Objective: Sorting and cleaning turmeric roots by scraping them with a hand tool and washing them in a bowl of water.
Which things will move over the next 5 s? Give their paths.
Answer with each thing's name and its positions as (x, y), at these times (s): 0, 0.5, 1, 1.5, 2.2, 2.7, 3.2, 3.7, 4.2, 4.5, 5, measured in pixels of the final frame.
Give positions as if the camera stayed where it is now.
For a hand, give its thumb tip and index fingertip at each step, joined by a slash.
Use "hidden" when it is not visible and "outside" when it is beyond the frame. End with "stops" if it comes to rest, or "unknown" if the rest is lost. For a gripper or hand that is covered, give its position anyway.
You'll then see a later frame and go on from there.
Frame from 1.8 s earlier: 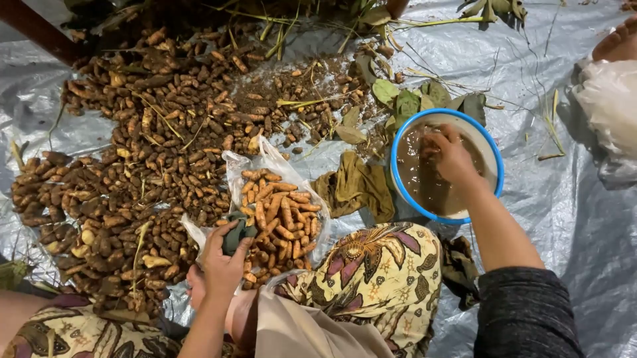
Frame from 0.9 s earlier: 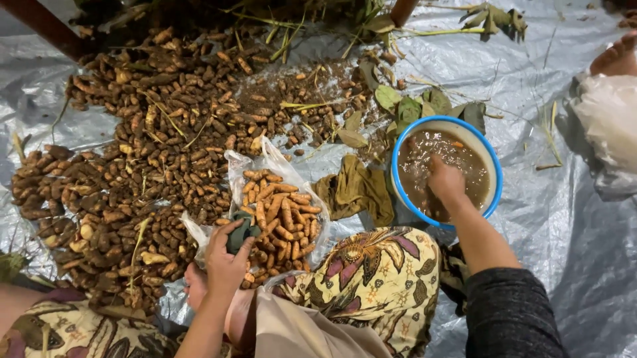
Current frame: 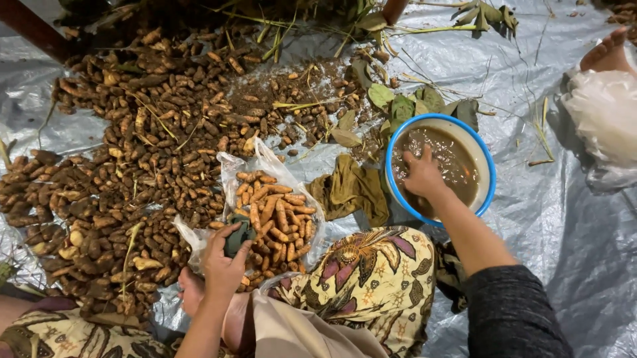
right hand: (416, 182)/(405, 153) (419, 155)/(419, 150) (391, 173)/(400, 145) (410, 165)/(411, 165) (412, 200)/(416, 174) (423, 167)/(423, 166) (446, 152)/(454, 144) (429, 186)/(428, 164) (420, 176)/(428, 161) (439, 159)/(444, 158) (399, 169)/(415, 136)

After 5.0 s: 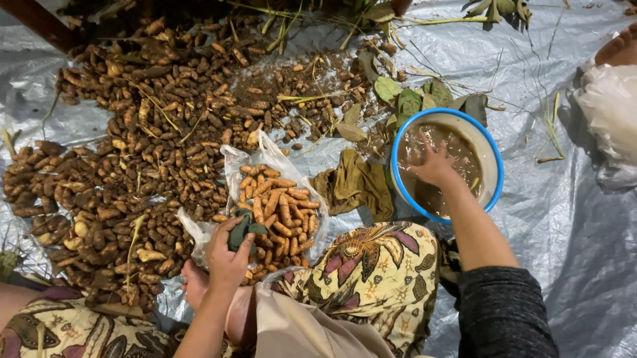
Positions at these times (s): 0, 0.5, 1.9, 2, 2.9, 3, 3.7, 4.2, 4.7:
small dark green cloth: (243, 231) (237, 230) (232, 230) (231, 229) (230, 229) (232, 229) (230, 229) (230, 231) (224, 230)
left hand: (253, 234)/(242, 219) (245, 231)/(236, 217) (240, 232)/(230, 219) (241, 233)/(230, 218) (238, 231)/(229, 217) (241, 232)/(230, 217) (240, 232)/(229, 218) (239, 232)/(229, 218) (234, 232)/(222, 218)
right hand: (405, 165)/(421, 132) (408, 163)/(416, 156) (424, 163)/(430, 149) (430, 155)/(431, 145) (460, 133)/(464, 137) (453, 131)/(453, 140) (430, 151)/(427, 154) (413, 162)/(416, 165) (425, 148)/(431, 144)

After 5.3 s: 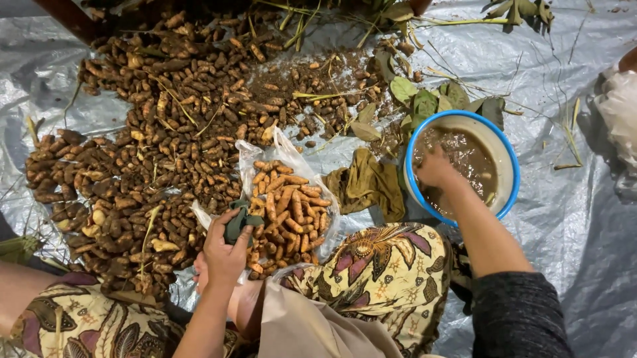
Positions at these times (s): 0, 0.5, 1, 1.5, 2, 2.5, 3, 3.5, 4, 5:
right hand: (410, 168)/(420, 143) (429, 167)/(426, 170) (457, 154)/(455, 143) (439, 190)/(441, 193) (441, 158)/(445, 149) (413, 191)/(422, 160) (434, 155)/(431, 152) (476, 152)/(486, 122) (473, 139)/(461, 155) (415, 192)/(415, 161)

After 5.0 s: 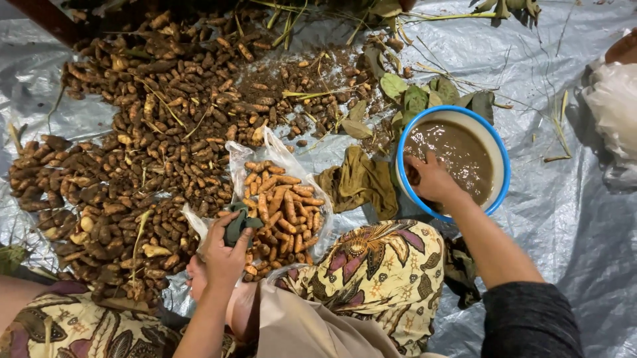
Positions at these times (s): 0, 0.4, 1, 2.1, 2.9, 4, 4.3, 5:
small dark green cloth: (239, 225) (235, 225) (233, 224) (231, 222) (227, 222) (233, 231) (308, 227) hidden
left hand: (247, 226)/(237, 212) (245, 226)/(235, 212) (244, 226)/(232, 211) (241, 224)/(231, 210) (236, 224)/(226, 210) (243, 227)/(239, 225) (314, 224)/(318, 209) (340, 228)/(347, 206)
right hand: (408, 189)/(407, 158) (416, 157)/(421, 156) (423, 172)/(424, 146) (410, 173)/(415, 141) (440, 144)/(423, 147) (434, 165)/(437, 150) (419, 195)/(427, 168) (432, 168)/(439, 155)

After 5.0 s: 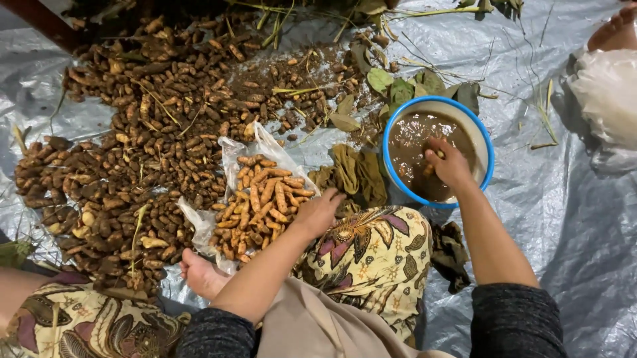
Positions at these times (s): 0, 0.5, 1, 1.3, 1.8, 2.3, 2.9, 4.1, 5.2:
small dark green cloth: hidden hidden (269, 265) (286, 312) (293, 304) (294, 303) (292, 303) stops
handful of wet turmeric roots: hidden hidden hidden (415, 160) (453, 147) (448, 145) (428, 144) (333, 169) (341, 178)
left hand: (335, 220)/(341, 198) (332, 210)/(340, 195) (275, 256)/(280, 234) (297, 298)/(311, 285) (304, 290)/(316, 281) (304, 288)/(316, 280) (303, 288)/(314, 280) (296, 290)/(309, 281) (295, 287)/(309, 280)
right hand: (422, 157)/(428, 143) (397, 173)/(414, 154) (402, 176)/(412, 152) (412, 169)/(419, 149) (459, 143)/(459, 132) (445, 141)/(450, 128) (417, 141)/(430, 124) (347, 180)/(335, 158) (387, 116)/(389, 98)

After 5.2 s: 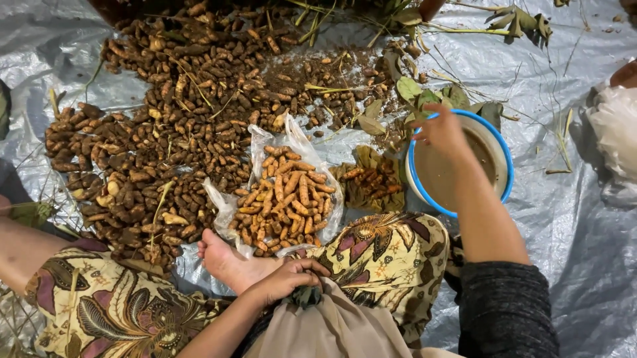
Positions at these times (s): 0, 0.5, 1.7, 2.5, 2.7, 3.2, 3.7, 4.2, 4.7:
small dark green cloth: (305, 294) (305, 295) (304, 294) (299, 290) (292, 287) (302, 293) (296, 286) stops
handful of wet turmeric roots: hidden hidden (435, 162) (461, 154) (462, 155) (450, 169) (452, 158) (451, 155) (378, 167)
left hand: (314, 281)/(327, 276) (314, 282)/(327, 277) (314, 281)/(327, 275) (308, 275)/(321, 266) (303, 270)/(316, 260) (311, 275)/(322, 264) (304, 273)/(317, 261) (305, 271)/(317, 259) (303, 267)/(316, 255)
right hand: (421, 126)/(425, 109) (436, 158)/(440, 145) (443, 156)/(444, 146) (458, 143)/(466, 141) (451, 151)/(464, 147) (440, 176)/(448, 170) (449, 159)/(454, 154) (444, 163)/(455, 152) (373, 179)/(373, 168)

